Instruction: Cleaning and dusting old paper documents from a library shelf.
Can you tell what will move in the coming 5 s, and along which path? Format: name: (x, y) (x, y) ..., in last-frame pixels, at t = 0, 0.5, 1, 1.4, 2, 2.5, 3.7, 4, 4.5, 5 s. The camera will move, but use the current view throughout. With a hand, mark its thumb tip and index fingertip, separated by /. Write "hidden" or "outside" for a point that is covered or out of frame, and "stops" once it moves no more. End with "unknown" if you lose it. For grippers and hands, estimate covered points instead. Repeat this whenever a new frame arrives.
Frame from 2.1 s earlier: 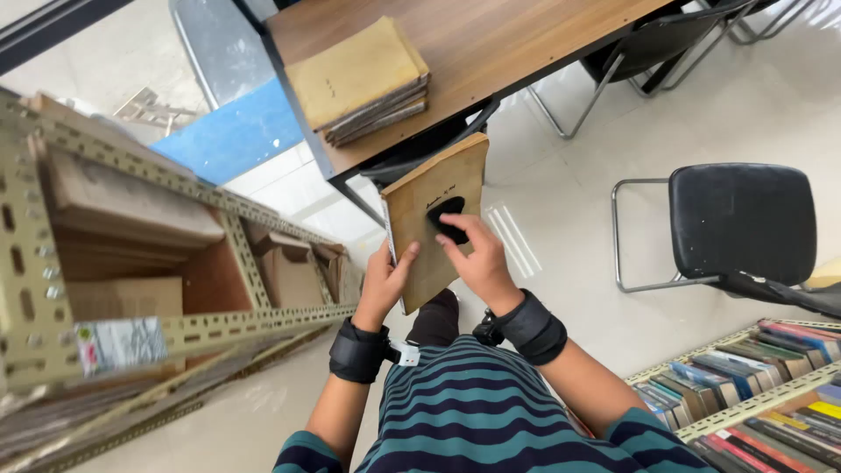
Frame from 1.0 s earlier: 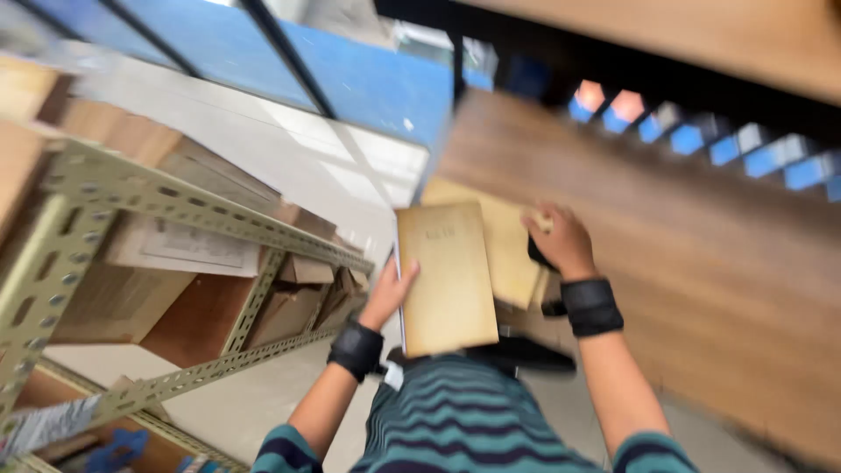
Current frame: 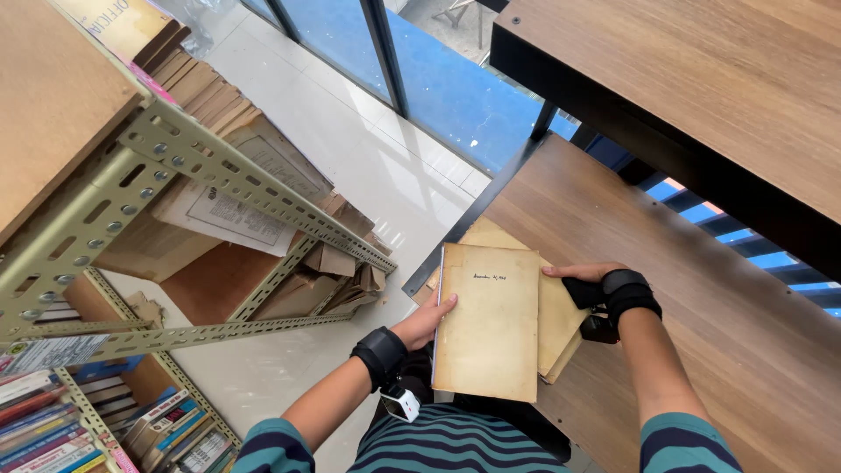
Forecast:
thin yellowed booklet: (488, 321) (492, 314) (507, 298) (550, 269) (473, 275) (453, 305) (448, 323) (435, 328) (435, 316) (407, 298)
small black cleaning cloth: (583, 292) (587, 304) (601, 343) (580, 394) (588, 382) (606, 328) (586, 254) (604, 249) (600, 266) (620, 290)
stack of yellowed documents: (552, 309) (552, 309) (552, 309) (552, 309) (575, 304) (551, 263) (507, 223) stops
left hand: (457, 298)/(455, 278) (459, 290)/(458, 274) (485, 269)/(492, 260) (528, 245)/(535, 241) (442, 252)/(451, 248) (416, 286)/(432, 286) (409, 306)/(425, 303) (398, 314)/(406, 315) (404, 302)/(408, 291) (373, 290)/(381, 270)
right hand: (543, 274)/(557, 294) (548, 281)/(556, 304) (577, 302)/(567, 324) (598, 352)/(581, 356) (588, 334)/(587, 336) (583, 284)/(582, 294) (550, 234)/(551, 240) (583, 204)/(582, 219) (576, 222)/(573, 241) (615, 241)/(608, 241)

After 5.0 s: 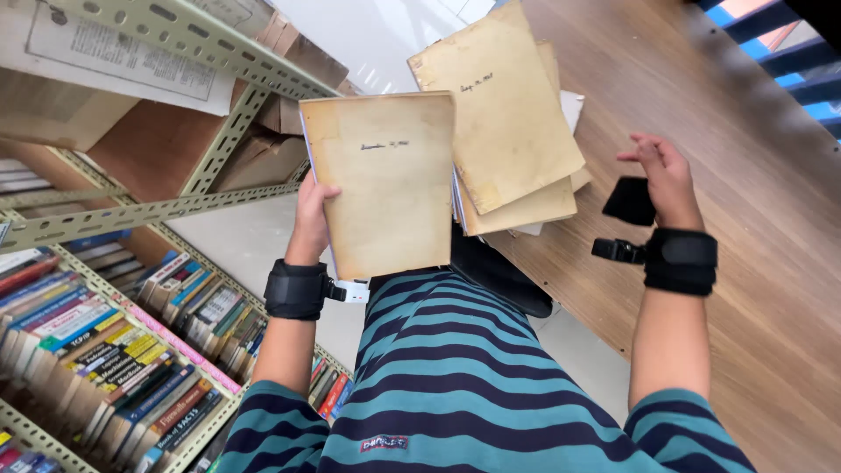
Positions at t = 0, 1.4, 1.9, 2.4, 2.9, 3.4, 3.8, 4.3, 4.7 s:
thin yellowed booklet: (384, 183) (631, 251) stops
small black cleaning cloth: (631, 201) (610, 218) (585, 188) (587, 183) (565, 223) (562, 268) (567, 258) (565, 252) (552, 255)
stack of yellowed documents: (498, 113) (498, 113) (504, 121) (504, 102) (515, 120) (546, 159) (549, 156) (544, 156) (549, 151)
left hand: (332, 187)/(344, 160) (408, 140)/(416, 159) (453, 137)/(457, 157) (453, 133)/(473, 162) (457, 131)/(476, 156) (497, 155)/(494, 155) (487, 142)/(478, 164) (450, 136)/(450, 153) (476, 123)/(467, 109)
right hand: (644, 141)/(634, 136) (605, 165)/(610, 172) (556, 139)/(556, 143) (555, 137)/(547, 152) (545, 172)/(547, 170) (557, 214)/(557, 217) (584, 191)/(569, 200) (578, 183)/(570, 193) (566, 194)/(568, 198)

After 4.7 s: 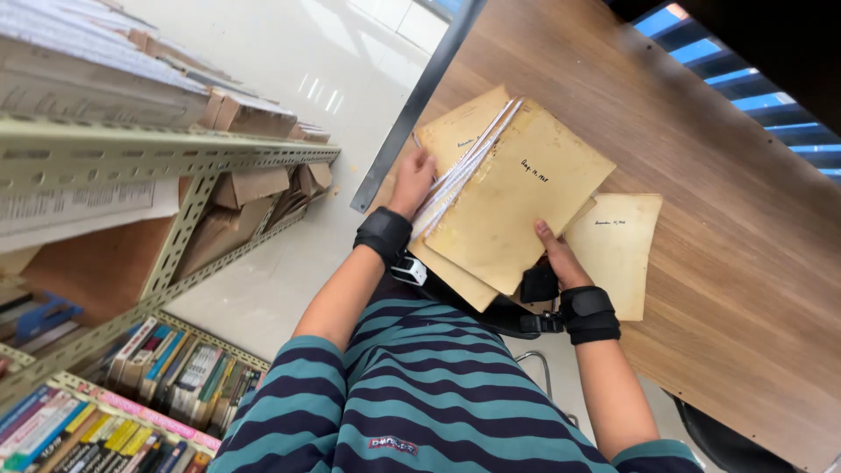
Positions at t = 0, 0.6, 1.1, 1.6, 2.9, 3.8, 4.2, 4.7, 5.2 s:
small black cleaning cloth: (539, 282) (543, 270) (585, 210) (573, 220) (568, 269) (556, 271) (555, 285) (550, 304) (546, 325)
stack of yellowed documents: (518, 197) (524, 195) (512, 165) (516, 158) (551, 186) (541, 189) (541, 197) (551, 211) (552, 209)
left hand: (435, 160)/(423, 146) (456, 162)/(451, 126) (460, 192)/(446, 141) (461, 179)/(457, 149) (494, 172)/(487, 168) (489, 177)/(476, 164) (488, 188)/(477, 150) (488, 188)/(479, 136) (533, 158)/(555, 89)
right hand: (540, 224)/(541, 219) (544, 218)/(545, 211) (549, 166)/(556, 175) (550, 153)/(560, 178) (577, 199)/(566, 218) (560, 206)/(549, 202) (554, 220)/(557, 217) (509, 312)/(571, 258) (526, 289)/(576, 254)

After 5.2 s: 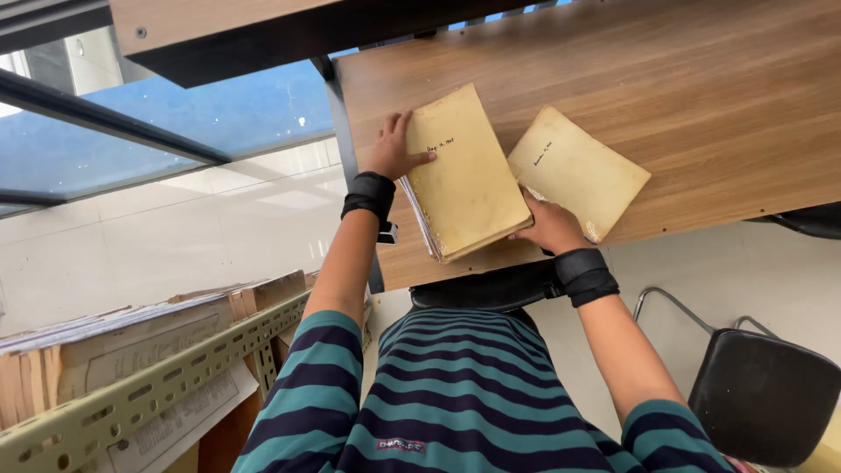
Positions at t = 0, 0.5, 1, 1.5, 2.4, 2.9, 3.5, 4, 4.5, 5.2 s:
thin yellowed booklet: (578, 173) (573, 179) (538, 177) (562, 205) (476, 210) (459, 177) stops
small black cleaning cloth: (548, 250) (599, 249) (589, 201) (612, 259) (541, 284) (535, 215) (477, 193) (469, 177) (463, 157) (466, 158)
stack of yellowed documents: (463, 172) (444, 184) stops
left hand: (434, 157)/(407, 110) (433, 174)/(390, 140) (424, 264)/(379, 255) (432, 274)/(407, 258) (437, 259)/(432, 251) (428, 225)/(405, 196) (453, 187)/(445, 157) (441, 189)/(439, 162) stops
right hand: (510, 238)/(518, 185) (564, 218)/(585, 188) (556, 189)/(588, 163) (586, 223)/(584, 216) (518, 236)/(514, 231) (524, 167)/(535, 158) (469, 231)/(474, 196) (465, 209)/(464, 180) (476, 188)/(454, 160) (482, 185)/(456, 163)

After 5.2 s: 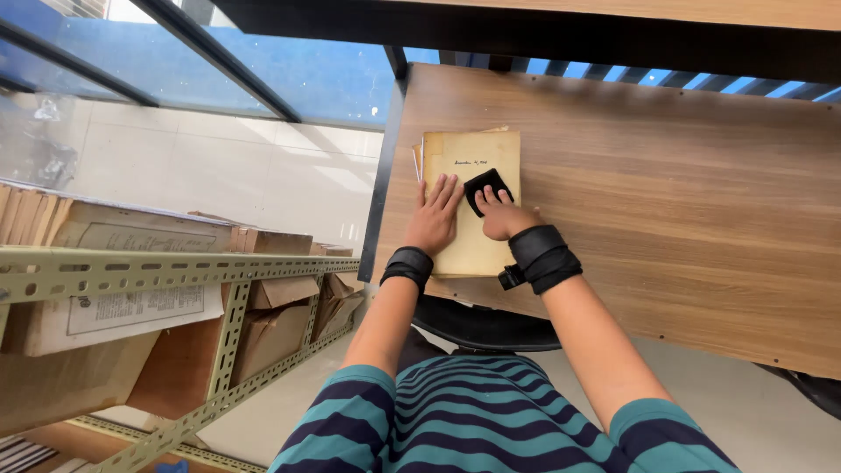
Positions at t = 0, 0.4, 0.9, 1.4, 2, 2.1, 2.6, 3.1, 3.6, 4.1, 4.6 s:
small black cleaning cloth: (488, 192) (497, 187) (498, 206) (494, 204) (483, 210) (486, 205) (492, 219) (482, 187) (492, 257) (480, 170) (513, 192)
left hand: (452, 211)/(460, 184) (456, 206)/(465, 178) (462, 213)/(469, 183) (458, 211)/(466, 182) (453, 213)/(463, 190) (455, 213)/(463, 189) (451, 218)/(460, 194) (447, 213)/(454, 186) (442, 212)/(438, 190) stops
right hand: (492, 221)/(479, 193) (508, 220)/(488, 189) (499, 241)/(486, 204) (499, 242)/(484, 203) (469, 246)/(477, 212) (469, 239)/(480, 206) (478, 247)/(485, 219) (484, 215)/(475, 186) (495, 284)/(483, 253) (476, 194)/(474, 166) (508, 222)/(506, 187)

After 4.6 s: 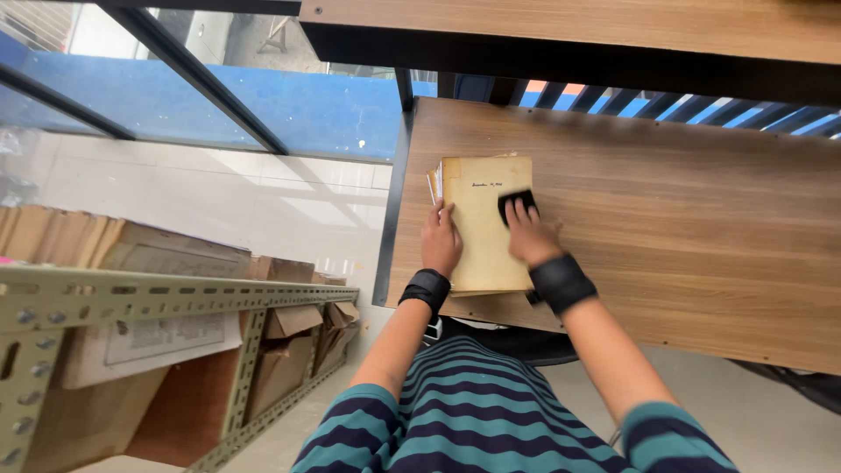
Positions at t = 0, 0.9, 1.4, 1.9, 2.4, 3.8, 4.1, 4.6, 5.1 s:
thin yellowed booklet: (489, 225) (489, 225) (489, 225) (489, 225) (489, 225) (470, 194) (481, 224) (473, 226) (480, 229)
small black cleaning cloth: (518, 208) (482, 198) (459, 246) (445, 255) (502, 185) (584, 271) (584, 271) (584, 267) (525, 214)
left hand: (451, 222)/(450, 204) (437, 227)/(431, 205) (383, 238)/(381, 211) (399, 246)/(402, 227) (432, 258)/(427, 248) (426, 227)/(433, 237) (446, 246)/(443, 247) (438, 242)/(428, 250) (445, 246)/(436, 252)
right hand: (515, 235)/(510, 203) (495, 220)/(476, 195) (476, 274)/(464, 247) (467, 288)/(447, 259) (506, 211)/(497, 184) (512, 230)/(499, 234) (526, 275)/(521, 280) (551, 282)/(576, 258) (531, 228)/(531, 206)

